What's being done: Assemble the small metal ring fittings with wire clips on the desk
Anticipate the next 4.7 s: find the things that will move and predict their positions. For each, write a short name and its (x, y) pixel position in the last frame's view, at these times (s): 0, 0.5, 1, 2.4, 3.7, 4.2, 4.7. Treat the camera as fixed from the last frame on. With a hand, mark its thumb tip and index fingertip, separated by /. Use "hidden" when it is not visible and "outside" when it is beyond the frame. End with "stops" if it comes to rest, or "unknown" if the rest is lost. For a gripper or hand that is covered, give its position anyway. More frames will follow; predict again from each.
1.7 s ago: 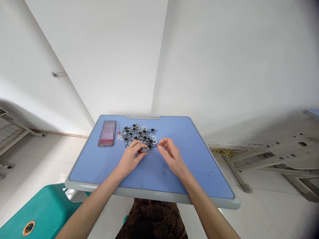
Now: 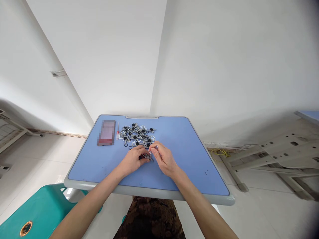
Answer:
left hand: (149, 159)/(149, 158) (149, 159)/(149, 158) (148, 159)/(150, 157) (146, 153)/(149, 150) (147, 154)/(151, 151) (147, 155)/(151, 151) (147, 154)/(149, 150)
right hand: (152, 148)/(149, 153) (152, 148)/(149, 153) (151, 149)/(148, 145) (150, 151)/(150, 156) (150, 150)/(152, 158) (150, 151)/(153, 156) (149, 151)/(151, 155)

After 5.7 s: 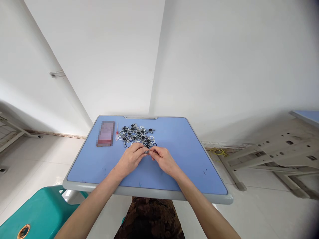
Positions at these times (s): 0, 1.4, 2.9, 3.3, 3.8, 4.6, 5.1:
small red-handled screwdriver: hidden (156, 148) (150, 149) (149, 149) (171, 158) (172, 163) hidden
left hand: (145, 154)/(149, 150) (149, 158)/(151, 156) stops
right hand: (149, 152)/(150, 157) (156, 147)/(152, 141) (153, 150)/(146, 143) (153, 151)/(146, 144) (171, 159)/(168, 160) (172, 167)/(169, 165) (161, 157)/(162, 162)

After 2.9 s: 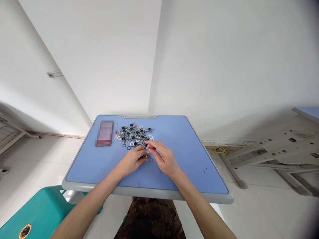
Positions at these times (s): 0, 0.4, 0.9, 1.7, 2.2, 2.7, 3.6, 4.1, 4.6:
small red-handled screwdriver: (149, 149) (148, 149) (171, 157) (171, 163) hidden hidden hidden hidden (154, 154)
left hand: (147, 158)/(149, 158) (147, 158)/(149, 157) (147, 157)/(150, 156) (147, 158)/(150, 156) (147, 158)/(151, 156) (147, 157)/(149, 157) (146, 157)/(148, 155) (146, 157)/(148, 155) (145, 153)/(147, 151)
right hand: (151, 149)/(144, 143) (152, 150)/(144, 143) (170, 158)/(167, 159) (171, 166)/(168, 165) (160, 157)/(161, 161) (148, 153)/(150, 157) (147, 153)/(151, 155) (147, 151)/(150, 155) (148, 155)/(151, 157)

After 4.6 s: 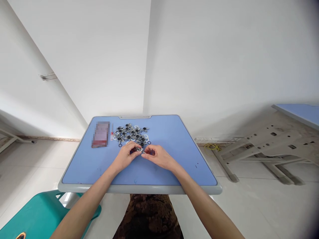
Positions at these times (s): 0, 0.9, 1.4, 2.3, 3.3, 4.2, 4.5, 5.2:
small red-handled screwdriver: (149, 152) (151, 153) (150, 145) (147, 139) (144, 143) (143, 142) (144, 144) (143, 146)
left hand: (141, 151)/(142, 149) (141, 152)/(142, 149) (140, 151)/(140, 147) (142, 153)/(143, 151) (141, 154)/(143, 152) (141, 155)/(143, 153) (142, 156)/(143, 154) (142, 157)/(143, 156)
right hand: (143, 153)/(146, 155) (145, 151)/(146, 156) (151, 146)/(147, 145) (149, 134)/(146, 135) (146, 142)/(143, 143) (146, 143)/(138, 136) (147, 142)/(140, 138) (143, 145)/(140, 143)

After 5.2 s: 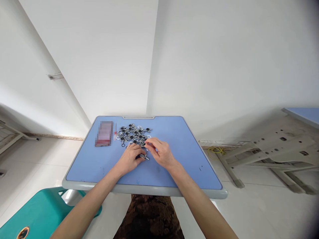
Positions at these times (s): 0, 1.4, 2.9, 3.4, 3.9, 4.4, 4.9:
small red-handled screwdriver: (147, 147) (146, 146) (145, 145) (148, 144) (145, 144) (145, 144) (143, 140)
right hand: (147, 145)/(144, 144) (145, 144)/(144, 144) (146, 146)/(143, 142) (147, 143)/(148, 144) (143, 142)/(147, 145) (144, 143)/(142, 143) (144, 137)/(137, 135)

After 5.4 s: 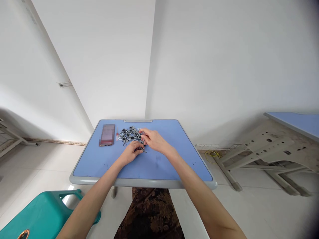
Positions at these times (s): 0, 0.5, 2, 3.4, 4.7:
right hand: (143, 136)/(138, 134) (145, 141)/(143, 141) (143, 141)/(142, 139) (146, 142)/(142, 139) (142, 138)/(147, 141)

